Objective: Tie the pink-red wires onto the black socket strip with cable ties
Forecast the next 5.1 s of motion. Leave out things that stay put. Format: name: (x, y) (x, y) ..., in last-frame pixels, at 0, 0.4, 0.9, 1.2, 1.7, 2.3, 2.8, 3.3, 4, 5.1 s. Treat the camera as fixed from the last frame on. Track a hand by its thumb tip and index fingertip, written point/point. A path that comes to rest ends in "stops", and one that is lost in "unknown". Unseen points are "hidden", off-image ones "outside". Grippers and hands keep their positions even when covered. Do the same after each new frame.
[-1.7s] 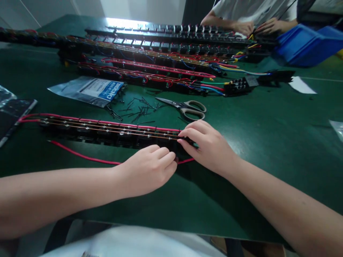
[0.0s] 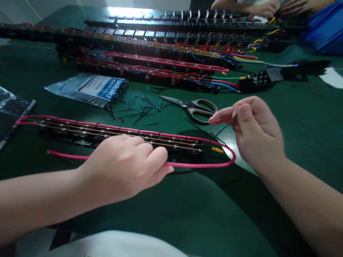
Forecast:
black socket strip: (122, 138) (122, 138) (122, 137) (122, 138) (125, 137) (128, 141) (126, 141) (126, 141) (126, 140) (127, 144)
pink-red wire: (171, 165) (169, 146) (160, 142) (125, 136) (127, 135) (128, 138) stops
black cable tie: (225, 128) (212, 132) (195, 136) (189, 140) (186, 140) (185, 144) (185, 147) (184, 147) (185, 148) (191, 149)
left hand: (167, 161)/(149, 165) (165, 142)/(171, 131) (164, 145)/(178, 143) (173, 157)/(183, 159) (178, 154)/(184, 156) (186, 151)/(184, 152) (186, 150)/(182, 151) (186, 150)/(182, 150) (188, 148)/(181, 149) (184, 150)/(182, 152)
right hand: (235, 104)/(228, 116) (217, 113)/(211, 123) (194, 128)/(197, 134) (188, 133)/(190, 138) (188, 137)/(189, 141) (186, 137)/(185, 142) (189, 144)/(181, 146) (187, 148)/(182, 147) (185, 147)/(184, 147) (196, 145)/(195, 148)

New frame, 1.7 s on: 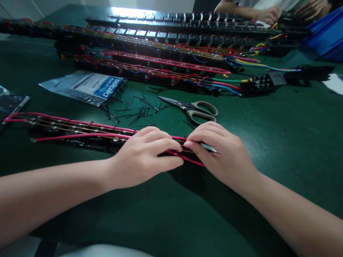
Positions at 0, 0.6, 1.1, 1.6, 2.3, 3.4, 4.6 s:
black socket strip: (118, 138) (121, 142) (119, 142) (119, 142) (118, 141) (118, 146) (108, 143)
pink-red wire: (121, 136) (121, 139) (120, 138) (120, 139) (120, 138) (121, 139) (109, 138)
black cable tie: (184, 143) (185, 151) (182, 155) (181, 155) (182, 154) (188, 160) hidden
left hand: (174, 158)/(182, 160) (184, 155)/(182, 156) (183, 153)/(179, 154) (184, 154)/(179, 154) (185, 152)/(178, 152) (181, 154)/(179, 156) unknown
right hand: (186, 140)/(186, 145) (184, 140)/(182, 146) (186, 148)/(178, 150) (184, 152)/(179, 151) (183, 151)/(181, 151) (194, 149)/(193, 152) (181, 150)/(180, 135)

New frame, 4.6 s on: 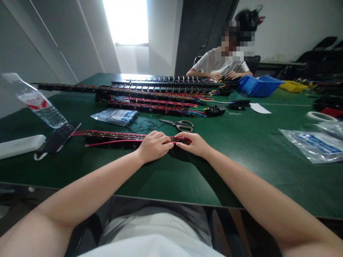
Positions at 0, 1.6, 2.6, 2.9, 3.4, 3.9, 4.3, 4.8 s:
black socket strip: (137, 141) (137, 148) (134, 158) (134, 156) (136, 156) (132, 153) (130, 154) (135, 154)
pink-red wire: (134, 141) (137, 152) (147, 163) (144, 161) (139, 161) (145, 158) (124, 160) (117, 159)
black cable tie: hidden hidden hidden hidden hidden hidden (162, 148) (163, 139)
right hand: (175, 144)/(174, 138) (179, 154)/(177, 148) (179, 164)/(181, 157) (179, 159)/(181, 153) (181, 159)/(183, 153) (164, 154)/(165, 151) (160, 142)/(160, 144) (162, 129)/(162, 130)

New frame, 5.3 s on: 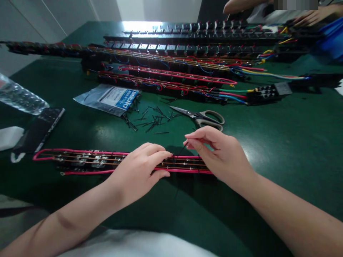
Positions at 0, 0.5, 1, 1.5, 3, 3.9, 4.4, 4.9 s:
black socket strip: (137, 163) (136, 154) (136, 154) (134, 153) (132, 155) stops
pink-red wire: (158, 170) (117, 161) (118, 160) stops
black cable tie: (182, 148) (174, 150) (175, 153) (174, 152) (173, 156) stops
left hand: (166, 167)/(170, 155) (169, 164)/(170, 154) (168, 163)/(167, 155) (175, 164)/(167, 151) (174, 161)/(170, 151) stops
right hand: (189, 140)/(184, 140) (182, 149)/(177, 152) (174, 151)/(175, 149) (176, 151)/(178, 152) (177, 156)/(176, 155) stops

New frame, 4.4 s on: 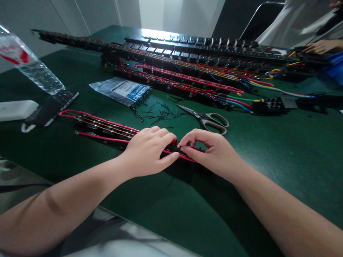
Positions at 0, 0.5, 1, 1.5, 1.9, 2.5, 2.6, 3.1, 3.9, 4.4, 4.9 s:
left hand: (178, 151)/(173, 143) (178, 152)/(173, 143) (179, 152)/(173, 144) (178, 151)/(172, 144) (178, 152)/(172, 144) (178, 151)/(173, 143) (178, 151)/(173, 144) (178, 151)/(172, 144) (177, 153)/(172, 144) (179, 156)/(173, 143) (177, 150)/(171, 154)

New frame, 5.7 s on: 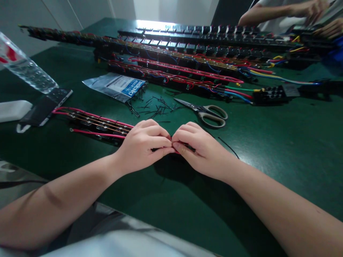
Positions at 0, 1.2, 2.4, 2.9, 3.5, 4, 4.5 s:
pink-red wire: (122, 138) (121, 136) hidden (126, 138) (130, 137) (133, 138) (134, 137)
black cable tie: hidden hidden hidden hidden (134, 108) (137, 114) (153, 106)
right hand: (173, 143)/(174, 151) (173, 152)/(172, 151) unknown

